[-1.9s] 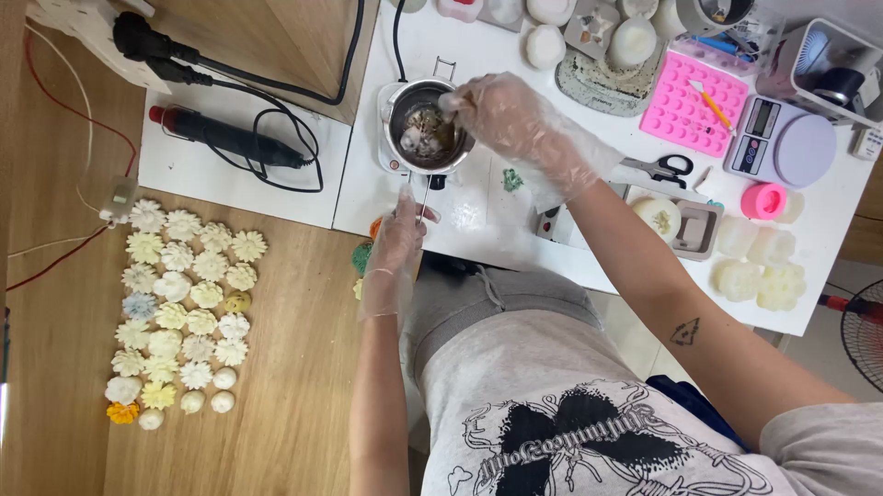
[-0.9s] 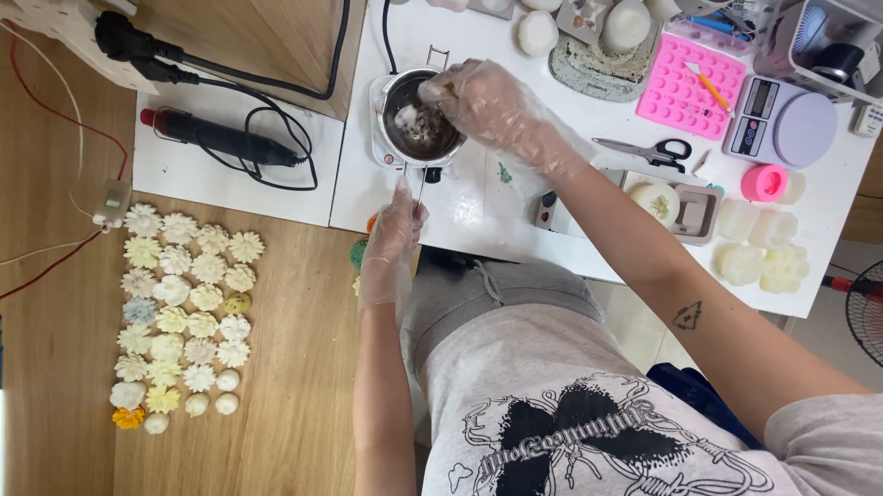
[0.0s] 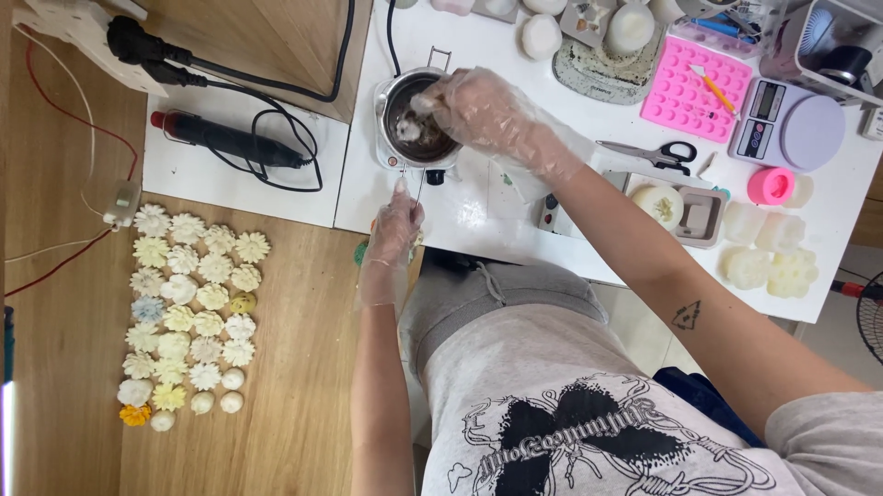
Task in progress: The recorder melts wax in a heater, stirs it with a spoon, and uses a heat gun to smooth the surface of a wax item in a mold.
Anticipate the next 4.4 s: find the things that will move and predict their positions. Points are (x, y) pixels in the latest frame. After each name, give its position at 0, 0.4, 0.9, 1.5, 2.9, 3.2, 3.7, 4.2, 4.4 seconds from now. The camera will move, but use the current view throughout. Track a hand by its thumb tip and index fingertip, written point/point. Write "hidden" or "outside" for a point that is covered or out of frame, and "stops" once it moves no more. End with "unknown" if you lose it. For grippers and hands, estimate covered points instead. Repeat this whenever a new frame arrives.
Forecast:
small gold spoon: (426, 124) (430, 116) (429, 125) (431, 128) (425, 123) (426, 125) (434, 108) (435, 123) (431, 126)

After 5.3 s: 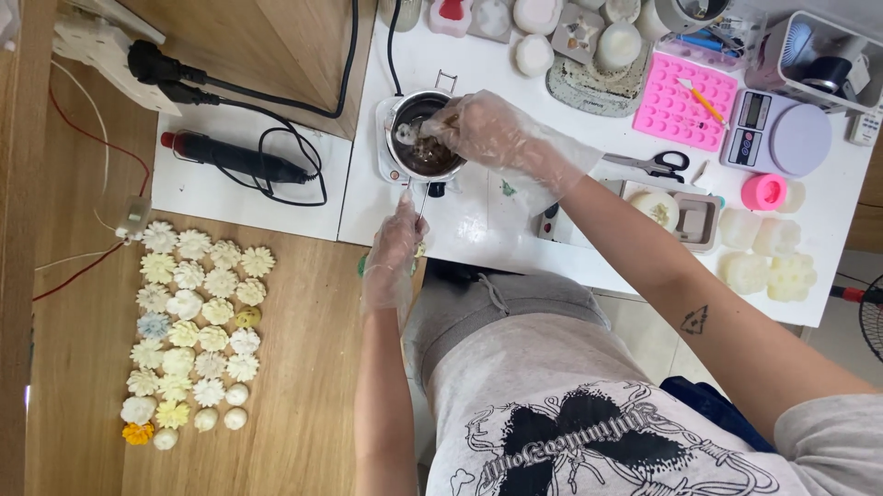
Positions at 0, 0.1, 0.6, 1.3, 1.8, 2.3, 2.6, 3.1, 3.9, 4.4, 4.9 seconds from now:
small gold spoon: (426, 141) (436, 130) (436, 138) (443, 135) (430, 143) (448, 121) (444, 126) (440, 126) (437, 131) (441, 135) (435, 131)
right hand: (431, 126)/(435, 120) (437, 114)/(441, 109) (442, 124)/(436, 117) (453, 120)/(446, 113) (437, 136)/(436, 126) (455, 109)/(454, 110) (439, 115)/(446, 115) (444, 112)/(439, 107) (435, 113)/(448, 128) (443, 119)/(443, 122) (440, 120)/(440, 118)

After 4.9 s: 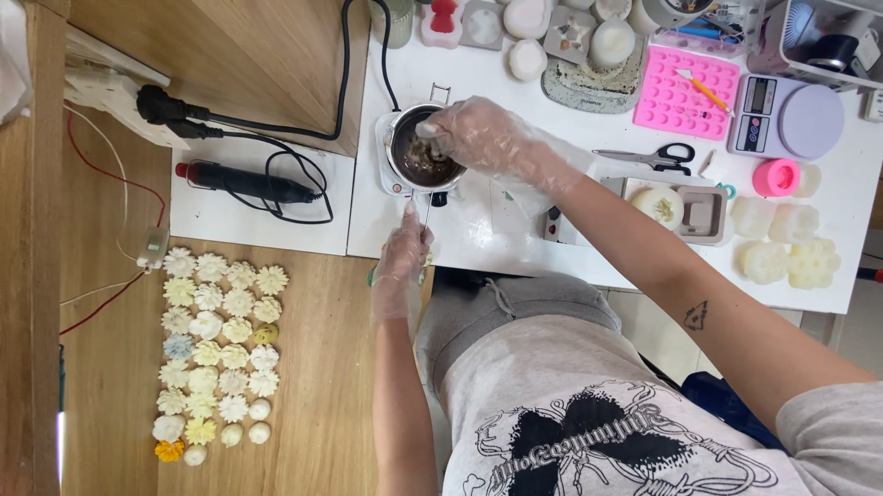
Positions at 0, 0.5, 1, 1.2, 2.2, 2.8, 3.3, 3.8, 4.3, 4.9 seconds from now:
small gold spoon: (430, 142) (439, 131) (456, 126) (441, 142) (435, 140) (436, 132) (436, 132) (430, 140) (427, 148) (429, 129)
right hand: (435, 131)/(435, 129) (435, 117)/(439, 114) (487, 83)/(479, 112) (456, 120)/(456, 133) (449, 110)/(450, 131) (453, 116)/(462, 118) (467, 95)/(460, 119) (440, 125)/(441, 140) (420, 135)/(437, 138) (439, 106)/(442, 114)

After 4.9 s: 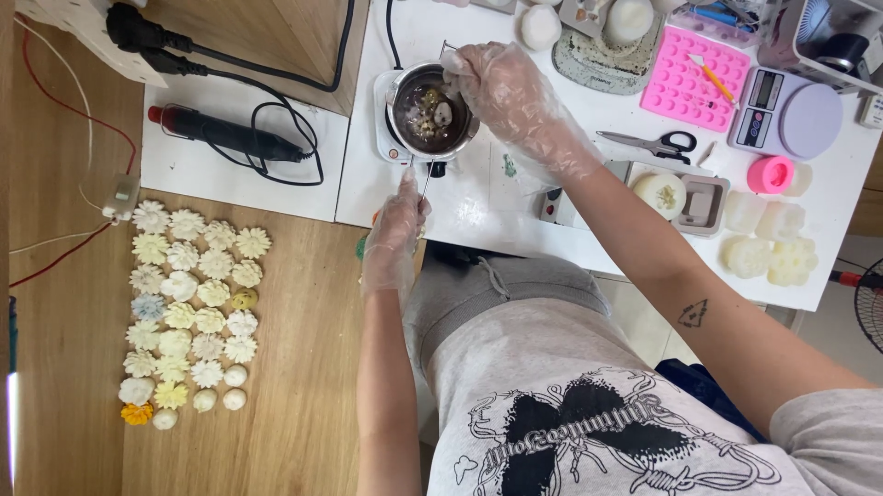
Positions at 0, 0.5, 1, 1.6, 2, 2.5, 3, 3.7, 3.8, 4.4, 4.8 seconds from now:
small gold spoon: (439, 91) (431, 111) (428, 116) (426, 120) (437, 113) (444, 101) (438, 107) (458, 95) (460, 90) (465, 87) (459, 110)
left hand: (406, 168)/(423, 216) (409, 168)/(423, 216) (409, 170)/(421, 218) (411, 171)/(425, 218) (411, 165)/(429, 211) (408, 165)/(424, 212) (409, 167)/(427, 213) (401, 174)/(380, 197) (436, 185)/(418, 192) (582, 253)/(512, 211) (420, 145)/(370, 145)
right hand: (452, 65)/(454, 75) (444, 103)/(438, 95) (440, 114)/(437, 99) (442, 135)/(427, 118) (436, 102)/(455, 118) (444, 76)/(464, 106) (445, 92)/(448, 106) (479, 73)/(472, 90) (482, 66)/(475, 84) (486, 68)/(477, 80) (481, 94)/(476, 104)

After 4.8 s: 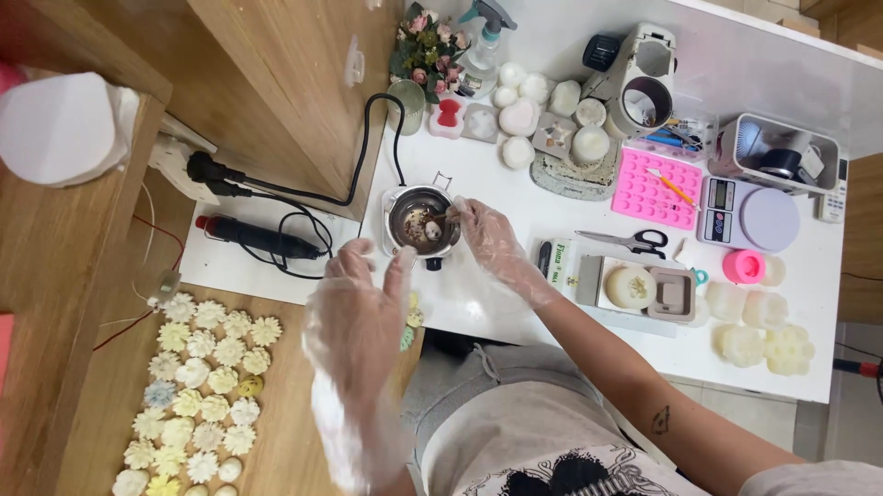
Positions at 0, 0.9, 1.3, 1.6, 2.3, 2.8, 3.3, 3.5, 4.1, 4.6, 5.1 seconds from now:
small steel melting pot: (424, 222) (406, 216) stops
small gold spoon: (441, 216) (407, 218) (417, 208) (416, 205) (406, 209) (421, 205) (425, 207) (416, 216) (416, 214) (414, 218) (424, 205)
left hand: (404, 252)/(363, 252) (399, 281)/(377, 250) stops
right hand: (458, 205)/(456, 211) (416, 217)/(419, 204) (416, 198)/(424, 200) (417, 195)/(425, 198) (418, 200)/(409, 199) (430, 189)/(431, 188) (428, 188)/(432, 202) (421, 201)/(420, 208) (421, 202)/(421, 205) (418, 205)/(416, 202) (430, 185)/(426, 192)

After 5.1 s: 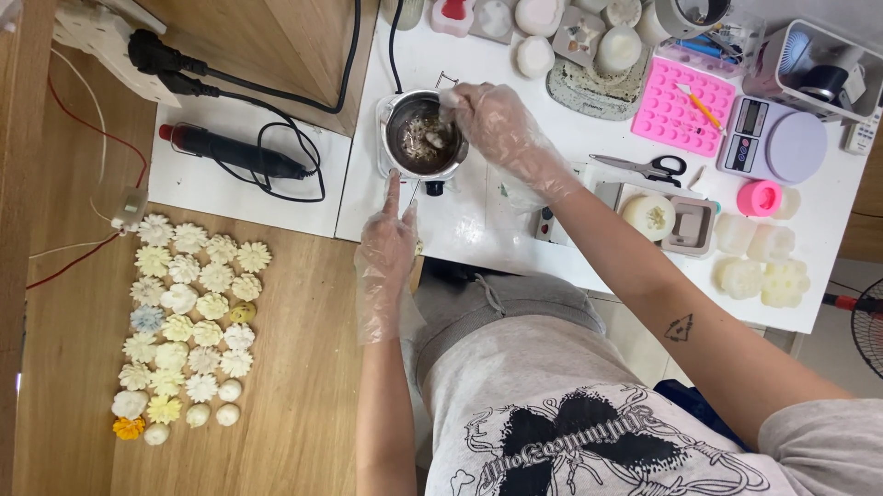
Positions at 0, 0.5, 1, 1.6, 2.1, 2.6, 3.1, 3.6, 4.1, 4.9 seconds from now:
small gold spoon: (443, 120) (443, 120) (448, 118) (421, 141) (422, 138) (428, 147) (432, 144) (435, 145) (435, 158) (451, 131)
right hand: (451, 94)/(445, 104) (440, 96)/(445, 105) (449, 95)/(453, 96) (424, 132)/(422, 123) (426, 128)/(426, 120) (439, 147)/(441, 134) (440, 152)/(434, 139) (436, 169)/(434, 150) (438, 189)/(436, 176) (467, 110)/(456, 116)

